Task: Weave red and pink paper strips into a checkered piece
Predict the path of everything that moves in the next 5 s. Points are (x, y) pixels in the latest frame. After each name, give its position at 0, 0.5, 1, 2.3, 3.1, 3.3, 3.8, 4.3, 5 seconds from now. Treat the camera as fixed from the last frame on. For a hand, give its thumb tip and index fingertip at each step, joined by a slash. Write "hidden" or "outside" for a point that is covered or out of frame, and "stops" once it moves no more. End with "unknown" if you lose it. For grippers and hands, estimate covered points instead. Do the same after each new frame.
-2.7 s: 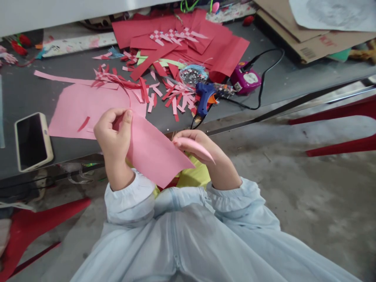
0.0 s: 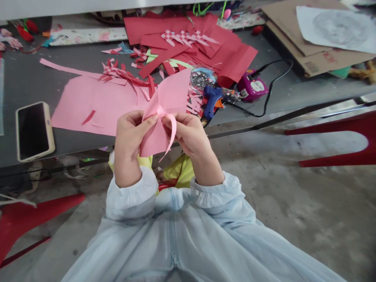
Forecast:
small pink paper sheet: (164, 108) (166, 107) (165, 103) (160, 98) (157, 96) (157, 97) (154, 95) stops
pink paper strip: (173, 135) (161, 134) (167, 128) (164, 132) (175, 135) (173, 136) (179, 133) (173, 138) (172, 142)
left hand: (160, 115)/(155, 123) (161, 117)/(156, 123) (159, 113)/(153, 123) (161, 108)/(145, 125) (153, 106)/(144, 122) (153, 106)/(142, 122) (152, 104)/(140, 122) (150, 107)/(141, 122) (148, 105)/(140, 119)
right hand: (163, 118)/(164, 124) (162, 121)/(165, 126) (163, 121)/(166, 122) (164, 121)/(164, 126) (165, 123)/(167, 127) (165, 125)/(166, 128) (165, 125)/(166, 129) (164, 129)/(164, 133) (165, 133)/(164, 134)

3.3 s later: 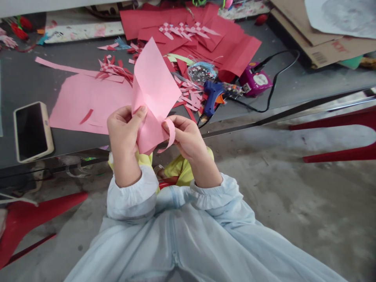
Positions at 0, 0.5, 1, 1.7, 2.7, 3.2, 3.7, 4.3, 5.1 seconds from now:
small pink paper sheet: (154, 94) (151, 92) (152, 94) (150, 93) (147, 93) (147, 93) (144, 88) (159, 86) (154, 97)
pink paper strip: (172, 135) (178, 131) (172, 137) (171, 141) (180, 142) (174, 141) (177, 134) (162, 130) (174, 134)
left hand: (150, 104)/(140, 121) (149, 102)/(138, 121) (147, 105)/(139, 120) (145, 103)/(138, 118) (145, 99)/(135, 120) (145, 99)/(135, 117) (143, 99)/(138, 111) (145, 105)/(142, 99) (163, 111)/(161, 115)
right hand: (163, 123)/(164, 127) (163, 123)/(165, 127) (162, 128)/(163, 131) (163, 132)/(163, 133) (167, 130)/(168, 132) (165, 130)/(164, 133) (171, 120)/(173, 122) (181, 104)/(177, 108) (165, 114)/(163, 117)

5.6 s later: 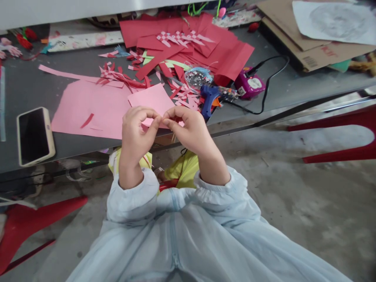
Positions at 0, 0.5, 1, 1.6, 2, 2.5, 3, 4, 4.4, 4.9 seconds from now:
small pink paper sheet: (152, 101) (152, 103) (169, 99) (109, 125) (109, 112) (112, 107) stops
pink paper strip: (173, 136) (174, 136) (122, 139) (88, 157) (92, 156) (97, 152) (100, 152) (145, 128) (147, 125) (148, 141)
left hand: (163, 116)/(159, 122) (149, 108)/(147, 112) (88, 106)/(94, 112) (39, 134)/(45, 137) (54, 124)/(66, 133) (68, 120)/(80, 128) (66, 117)/(77, 129) (136, 113)/(138, 108) (140, 113)/(141, 106) (141, 116)/(137, 106)
right hand: (164, 121)/(162, 123) (165, 121)/(163, 123) (196, 93)/(193, 94) (123, 149)/(116, 150) (124, 135)/(120, 136) (115, 157)/(106, 157) (118, 165)/(113, 166) (146, 135)/(151, 146) (148, 133)/(153, 145) (151, 133)/(152, 145)

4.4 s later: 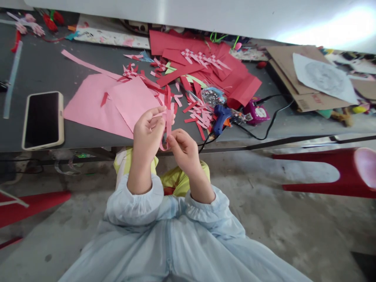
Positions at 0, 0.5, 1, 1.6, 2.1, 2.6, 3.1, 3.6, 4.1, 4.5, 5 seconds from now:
pink paper strip: (168, 129) (166, 145) (164, 132) (163, 140) (173, 127) (197, 125) (196, 128) (195, 127) (191, 123) stops
left hand: (165, 117)/(166, 110) (163, 119)/(161, 109) (161, 118)/(162, 109) (169, 118)/(162, 109) (177, 133)/(176, 114) (192, 140)/(193, 132) (190, 143)/(186, 142) (188, 138)/(182, 142) (182, 130)/(176, 133) (180, 129)/(175, 131) (176, 128)/(172, 122)
right hand: (168, 137)/(168, 149) (173, 138)/(170, 149) (167, 137)/(168, 151) (182, 124)/(176, 130) (178, 126)/(175, 126) (207, 114)/(205, 117) (208, 116)/(208, 116) (208, 118)/(209, 116) (209, 116)/(207, 119) (209, 117)/(207, 120) (208, 119)/(205, 121)

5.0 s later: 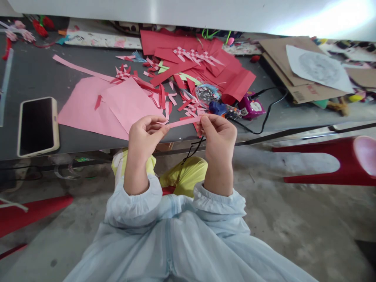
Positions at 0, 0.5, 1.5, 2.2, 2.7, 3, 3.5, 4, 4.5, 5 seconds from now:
small pink paper sheet: (133, 105) (133, 105) (133, 105) (133, 105) (133, 105) (128, 108) (125, 106) (123, 109) stops
pink paper strip: (183, 122) (183, 121) (183, 123) (178, 119) (141, 118) (144, 119) (139, 119) stops
left hand: (170, 128)/(166, 122) (168, 124)/(162, 120) (169, 124)/(163, 121) (160, 122)/(159, 119) (130, 121)/(131, 117) (130, 126)/(130, 122) (124, 124)/(126, 119) (123, 124)/(123, 119) (137, 127)/(139, 125) (134, 124)/(137, 122)
right hand: (202, 117)/(199, 119) (201, 116)/(199, 120) (201, 116)/(198, 120) (200, 108)/(199, 112) (175, 103)/(178, 107) (166, 121)/(166, 117) (155, 132)/(154, 128) (159, 131)/(154, 130) (171, 116)/(167, 117) (165, 101)/(160, 102)

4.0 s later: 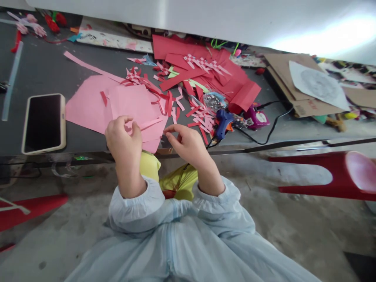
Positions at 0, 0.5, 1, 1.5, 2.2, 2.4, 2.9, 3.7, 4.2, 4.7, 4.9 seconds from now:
red paper strip: (170, 103) (170, 103) (170, 103) (169, 104) (180, 83) (175, 106) (164, 125) (163, 127) (161, 130) (161, 128) (160, 122)
red paper strip: hidden hidden (156, 95) (156, 95) (167, 84) (158, 101) (155, 111) (152, 114) (154, 118) (157, 117) (162, 106)
left hand: (133, 125)/(133, 120) (146, 129)/(147, 128) (144, 125)/(146, 124) (142, 127)/(145, 124) (143, 125)/(146, 125) (143, 124)/(146, 125) (151, 119)/(153, 120) (155, 125)/(154, 122) (147, 124)/(147, 126) (146, 124)/(147, 125) (144, 121)/(142, 120)
right hand: (168, 135)/(163, 134) (181, 120)/(176, 121) (174, 105)/(169, 105) (174, 103)/(168, 103) (195, 85)/(184, 79) (191, 107)/(180, 100) (177, 130)/(165, 124) (172, 136)/(163, 133) (167, 115)/(163, 113) (157, 104)/(151, 105) (166, 93)/(160, 93)

